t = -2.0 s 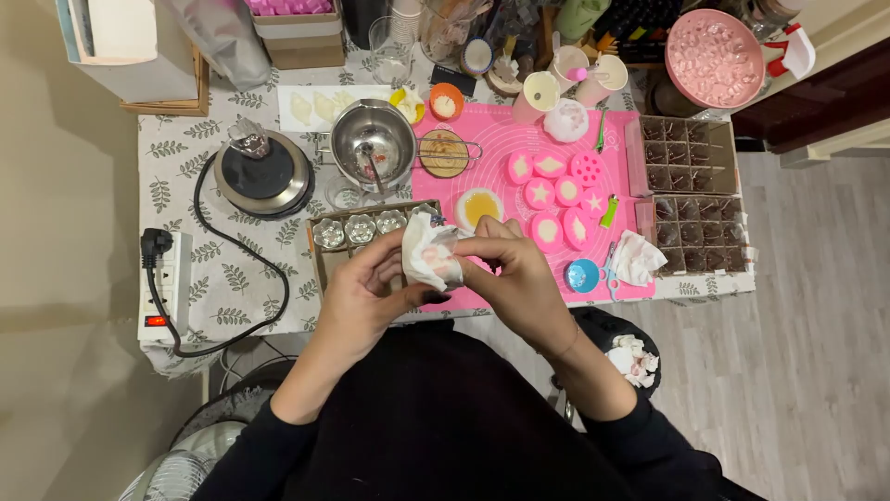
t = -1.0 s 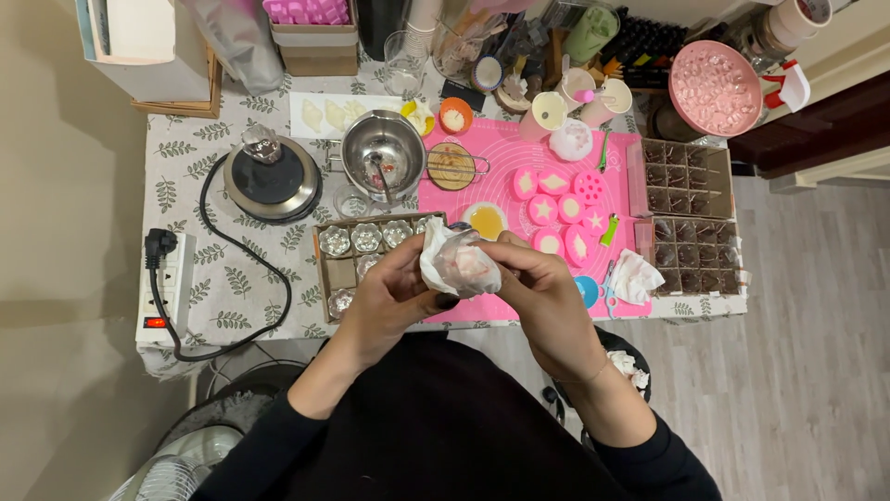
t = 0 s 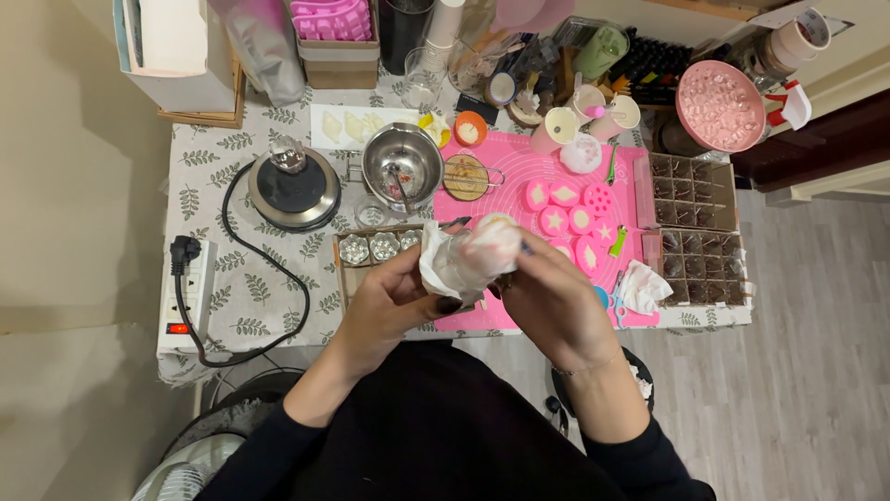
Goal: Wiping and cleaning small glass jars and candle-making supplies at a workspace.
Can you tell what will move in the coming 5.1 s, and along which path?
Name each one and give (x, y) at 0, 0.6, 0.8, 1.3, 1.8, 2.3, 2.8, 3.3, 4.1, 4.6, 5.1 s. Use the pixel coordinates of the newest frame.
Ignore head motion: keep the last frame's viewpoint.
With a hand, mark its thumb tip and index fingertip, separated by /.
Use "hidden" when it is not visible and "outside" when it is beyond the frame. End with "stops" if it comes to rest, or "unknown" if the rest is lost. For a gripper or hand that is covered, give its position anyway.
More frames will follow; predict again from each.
small clear glass jar: (453, 263) (417, 277) (403, 267) (385, 266) (447, 280) (624, 332) (631, 300) (654, 292) (590, 266) (448, 232) hidden
pink-stained tissue wad: (492, 244) (543, 216) (518, 218) (478, 229) (540, 287) (623, 360) hidden hidden hidden hidden hidden
white paper towel: (435, 262) (414, 281) (401, 272) (380, 270) (442, 281) (623, 329) (631, 294) (653, 293) (580, 271) (441, 234) (411, 239)
crumpled white tissue: (644, 288) (644, 288) (644, 288) (644, 288) (644, 288) (644, 288) (644, 288) (692, 285) (773, 284) (537, 208) (438, 182)
left hand: (445, 303)/(454, 241) (372, 276)/(416, 263) (362, 255)/(403, 255) (346, 261)/(384, 255) (421, 265)/(449, 263) (608, 314)/(621, 310) (629, 290)/(627, 287) (647, 289)/(649, 277) (564, 268)/(577, 252) (419, 241)/(432, 214) (403, 231)/(425, 212)
right hand: (525, 249)/(489, 223) (572, 233)/(552, 200) (546, 231)/(524, 205) (499, 236)/(475, 212) (557, 299)/(536, 277) (632, 369)/(622, 359) (607, 353)/(600, 349) (643, 287)/(650, 273) (679, 268)/(675, 245) (518, 217)/(509, 202) (470, 228)/(463, 214)

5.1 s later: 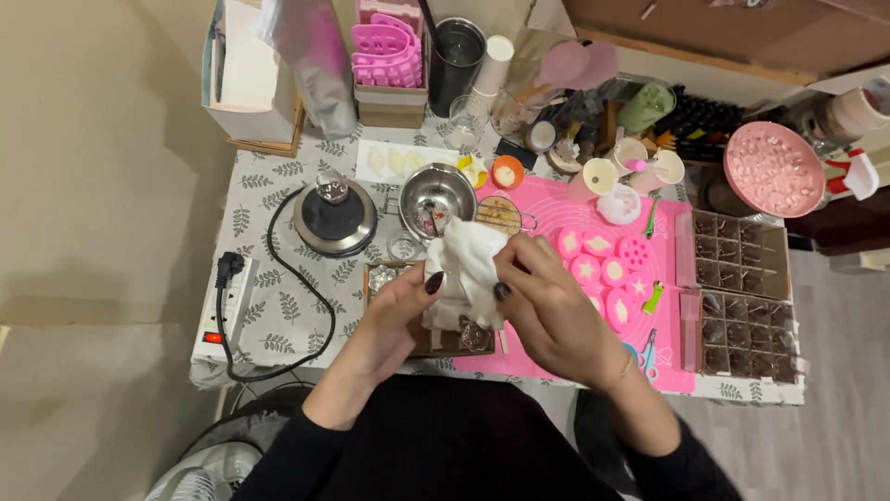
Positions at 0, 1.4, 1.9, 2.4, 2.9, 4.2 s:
white paper towel: (442, 289) (434, 289) (435, 289) (438, 290) (435, 288) (421, 278)
crumpled white tissue: (477, 260) (449, 259) (450, 257) (456, 263) (455, 270) (441, 254)
left hand: (435, 282)/(459, 262) (435, 270)/(459, 267) (430, 267)/(458, 265) (435, 274)/(458, 260) (429, 273)/(450, 260) (415, 254)/(433, 264)
right hand: (505, 289)/(498, 274) (476, 278)/(489, 262) (472, 278)/(474, 259) (474, 277)/(472, 257) (470, 284)/(479, 271) (462, 268)/(461, 253)

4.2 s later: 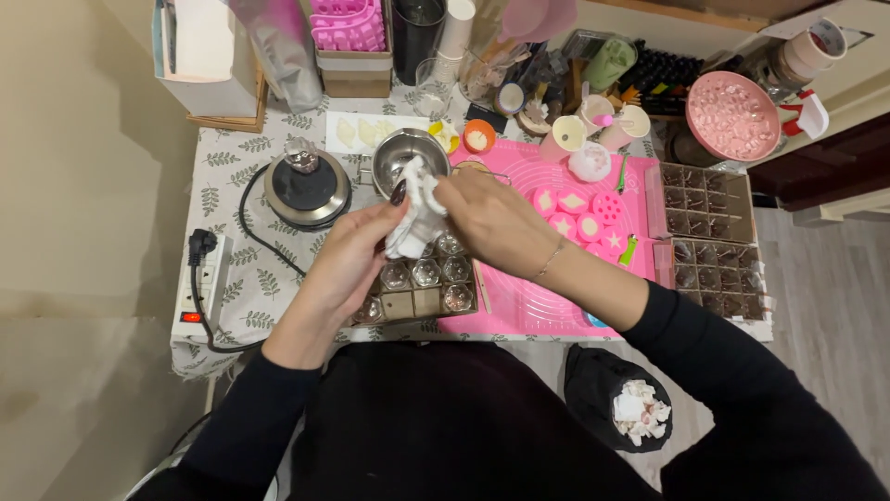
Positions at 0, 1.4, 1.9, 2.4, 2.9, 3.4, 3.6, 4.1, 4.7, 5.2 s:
white paper towel: (407, 230) (403, 256) (403, 242) (407, 236) (408, 235) (414, 235) (418, 243) (396, 233) (420, 230) (415, 230)
crumpled white tissue: (428, 192) (419, 217) (421, 203) (418, 195) (418, 192) (438, 198) (433, 203) (454, 194) (447, 225) (447, 223)
left hand: (400, 205)/(419, 216) (396, 226)/(414, 225) (394, 212)/(417, 215) (391, 206)/(412, 209) (390, 202)/(410, 207) (406, 214)/(424, 224) (407, 218)/(430, 229) (376, 212)/(399, 215) (409, 236)/(408, 205) (403, 233)/(410, 208)
right hand: (449, 216)/(447, 198) (434, 236)/(431, 216) (429, 219)/(437, 205) (429, 216)/(431, 198) (425, 214)/(435, 200) (440, 218)/(451, 206) (433, 220)/(443, 206) (458, 211)/(451, 199) (445, 234)/(439, 252) (436, 241)/(440, 231)

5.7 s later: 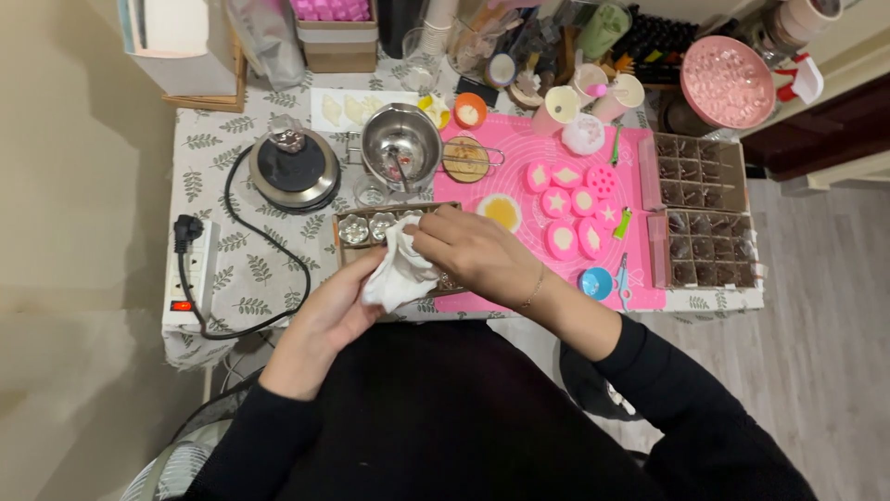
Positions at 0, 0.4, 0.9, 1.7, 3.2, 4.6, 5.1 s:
small clear glass jar: hidden hidden hidden hidden hidden (392, 220) (363, 267)
white paper towel: (396, 274) (394, 237) (396, 274) (386, 278) (365, 274) (363, 241) (274, 273)
crumpled white tissue: (409, 231) (431, 217) (415, 228) (393, 239) (388, 236) (415, 214) (380, 255)
left hand: (382, 250)/(404, 249) (389, 239)/(395, 220) (384, 254)/(405, 260) (374, 254)/(393, 267) (363, 251)/(379, 262) (357, 232)/(370, 232) (258, 263)/(275, 262)
right hand: (427, 257)/(415, 237) (421, 232)/(435, 227) (413, 245)/(421, 236) (405, 256)/(402, 239) (399, 252)/(402, 234) (417, 227)/(420, 220) (382, 258)/(398, 264)

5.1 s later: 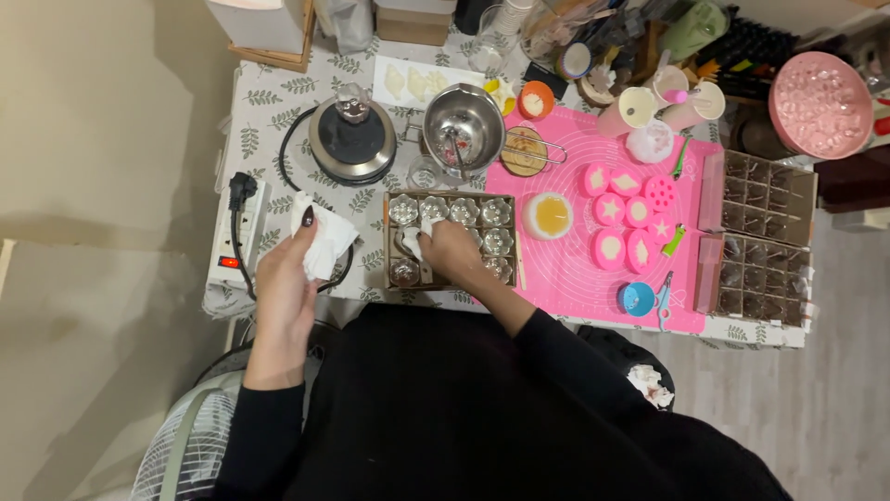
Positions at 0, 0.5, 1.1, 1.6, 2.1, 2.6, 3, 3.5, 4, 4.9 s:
white paper towel: (323, 237) (313, 237) (314, 221) (355, 268) (414, 271) (322, 234) (304, 173) (265, 210) (271, 220) (270, 215)
crumpled white tissue: (420, 232) (452, 236) (523, 237) (533, 223) (491, 195) (360, 25) (293, 148) (253, 189) (260, 203) (259, 196)
left hand: (310, 225)/(324, 226) (296, 228)/(309, 228) (272, 208)/(310, 189) (349, 275)/(358, 262) (405, 265)/(417, 260) (311, 230)/(325, 222) (245, 153)/(290, 140) (241, 197)/(260, 185) (248, 208)/(266, 202) (243, 200)/(265, 192)
right hand: (422, 236)/(436, 244) (455, 233)/(462, 243) (524, 238)/(519, 237) (541, 227)/(537, 212) (500, 203)/(492, 195) (375, 38)/(363, 28) (303, 162)/(303, 156) (367, 92)/(361, 88) (365, 102)/(367, 98) (365, 108)/(362, 102)

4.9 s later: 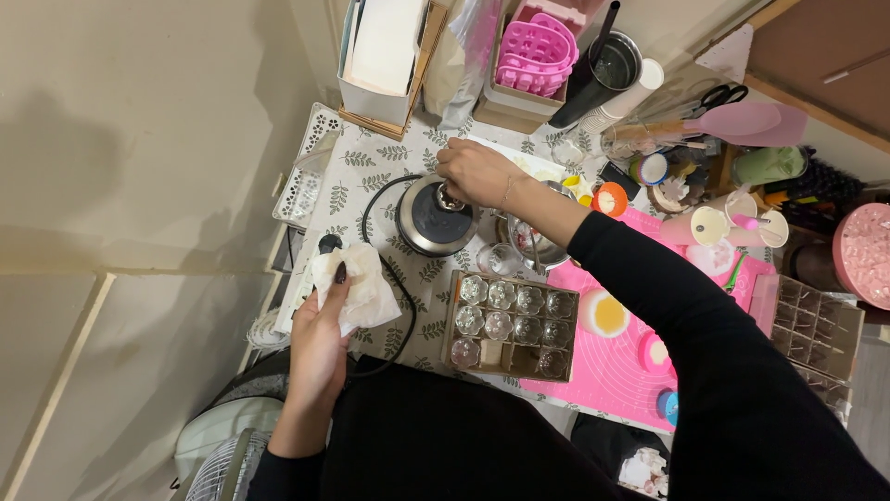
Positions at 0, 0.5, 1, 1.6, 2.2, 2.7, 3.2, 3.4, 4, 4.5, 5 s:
white paper towel: (359, 292) (367, 289) (448, 279) (542, 194) (544, 212) (546, 216) (551, 219) (553, 223) (554, 225) (551, 225) (543, 217)
crumpled white tissue: (352, 271) (361, 270) (448, 257) (546, 173) (546, 193) (545, 197) (551, 200) (550, 205) (554, 208) (552, 208) (546, 196)
small glass jar with pink wax residue: (451, 195) (458, 186) (586, 158) (596, 188) (604, 187) (584, 203) (585, 208) (593, 209) (595, 213) (589, 210) (585, 211)
left hand: (340, 276)/(356, 265) (351, 276)/(364, 268) (438, 261)/(448, 260) (543, 176)/(545, 168) (549, 179)/(558, 183) (550, 172)/(566, 187) (540, 181)/(562, 193) (542, 186)/(562, 199) (543, 192)/(567, 198) (544, 200)/(565, 203) (531, 197)/(551, 201)
right hand: (453, 187)/(451, 181) (458, 184)/(466, 176) (597, 170)/(603, 160) (610, 202)/(613, 189) (612, 203)/(618, 184) (600, 218)/(600, 201) (593, 222)/(598, 204) (603, 213)/(613, 202) (629, 232)/(633, 212) (617, 226)/(623, 207) (614, 225)/(620, 208)

